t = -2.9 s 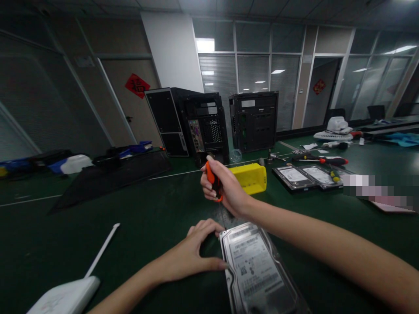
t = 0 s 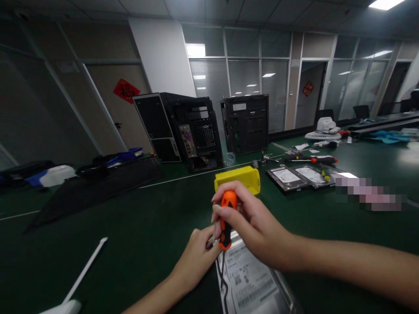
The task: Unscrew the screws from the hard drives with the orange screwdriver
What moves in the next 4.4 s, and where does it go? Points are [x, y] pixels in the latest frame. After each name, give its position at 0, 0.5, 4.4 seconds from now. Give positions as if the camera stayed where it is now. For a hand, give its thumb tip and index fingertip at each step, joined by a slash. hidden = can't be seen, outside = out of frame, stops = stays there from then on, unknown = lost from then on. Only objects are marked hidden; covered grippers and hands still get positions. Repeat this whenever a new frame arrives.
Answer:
orange and black screwdriver: [226, 234] [223, 238] [211, 239]
left hand: [228, 239]/[224, 246] [222, 241]/[222, 249] [215, 284]/[223, 255]
right hand: [219, 214]/[213, 204] [215, 221]/[209, 207] [193, 218]/[196, 209]

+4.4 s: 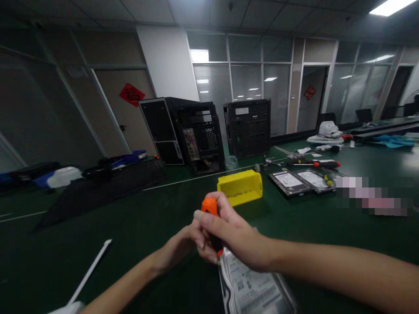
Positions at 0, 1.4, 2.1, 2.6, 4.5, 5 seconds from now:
orange and black screwdriver: [217, 242] [215, 264] [217, 236] [267, 201] [291, 233] [246, 293]
right hand: [199, 221]/[202, 212] [181, 249]/[188, 213] [203, 203]/[192, 200] [267, 168]/[261, 171] [284, 196]/[274, 199] [245, 262]/[235, 248]

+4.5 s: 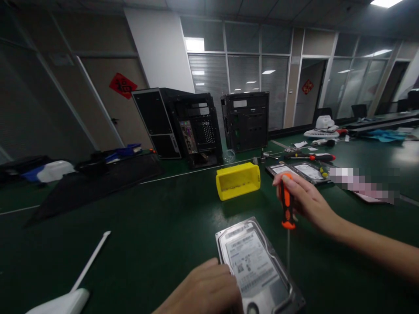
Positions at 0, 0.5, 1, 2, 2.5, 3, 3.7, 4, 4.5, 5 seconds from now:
orange and black screwdriver: [288, 218] hidden hidden hidden hidden hidden hidden [330, 219] [326, 226] [357, 261]
right hand: [282, 184]/[272, 188] [246, 242]/[236, 230] [240, 260]/[231, 239] [216, 266]/[188, 278] [219, 284]/[189, 286] [233, 205]/[204, 279] [273, 167]/[276, 181] [314, 173]/[308, 180] [299, 192]/[296, 207] [287, 219]/[289, 236]

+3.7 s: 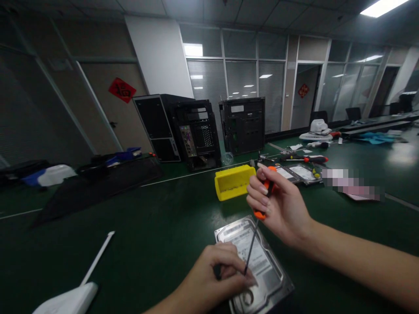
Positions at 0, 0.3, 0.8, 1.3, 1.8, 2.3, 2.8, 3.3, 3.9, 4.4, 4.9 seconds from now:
orange and black screwdriver: [261, 212] [305, 209] [309, 218] [327, 242] [336, 264] [346, 279] [333, 297] stops
yellow plastic tray: [236, 182] [236, 182] [236, 182] [236, 182] [236, 181] [228, 176] [205, 177] [214, 191] [224, 194] stops
left hand: [258, 285]/[253, 285] [231, 224]/[235, 223] [234, 179]/[238, 180] [234, 179]/[238, 182] [227, 185]/[220, 168] [219, 176]/[215, 172] [188, 167]/[194, 176] [199, 187]/[200, 187] [213, 204]/[203, 187] [210, 208]/[203, 191] [210, 218]/[202, 199]
right hand: [263, 168]/[265, 180] [301, 174]/[296, 180] [291, 192]/[288, 205] [279, 216]/[281, 231] [280, 246]/[282, 245] [280, 248]/[276, 242] [278, 245]/[273, 241] [273, 234]/[270, 233] [279, 252]/[278, 247] [270, 230]/[268, 229] [232, 205]/[232, 203]

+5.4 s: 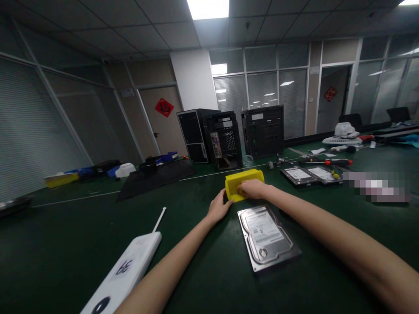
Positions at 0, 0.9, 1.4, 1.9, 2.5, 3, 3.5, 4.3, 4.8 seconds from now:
right hand: [241, 196]/[240, 191] [270, 174]/[272, 178] [293, 184]/[300, 173] [300, 192]/[303, 177] [293, 214]/[282, 195] [274, 207]/[273, 192] [260, 188]/[266, 187] [269, 191]/[269, 193] [270, 193]/[271, 195]

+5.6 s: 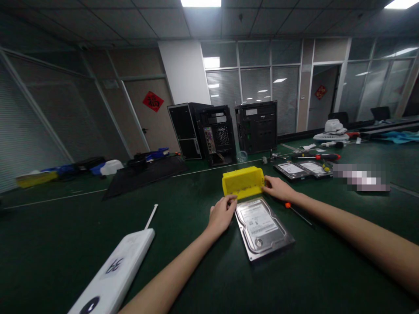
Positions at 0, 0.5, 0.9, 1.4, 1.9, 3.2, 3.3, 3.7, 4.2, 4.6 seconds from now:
silver hard drive: [261, 226] [261, 226] [260, 226] [264, 226] [258, 215] [257, 210] stops
left hand: [236, 200]/[237, 197] [236, 200]/[241, 203] [248, 213]/[240, 197] [290, 253]/[273, 217] [280, 239]/[269, 208] [256, 225]/[249, 219] [259, 236]/[251, 220] [257, 241]/[251, 214] [256, 241]/[247, 220] [255, 241]/[246, 230]
right hand: [262, 188]/[265, 187] [254, 187]/[256, 187] [239, 190]/[236, 191] [240, 189]/[239, 190] [239, 187]/[240, 183] [255, 203]/[254, 203] [252, 210]/[250, 208] [249, 225]/[243, 222] [245, 234]/[242, 232] [246, 237]/[244, 235]

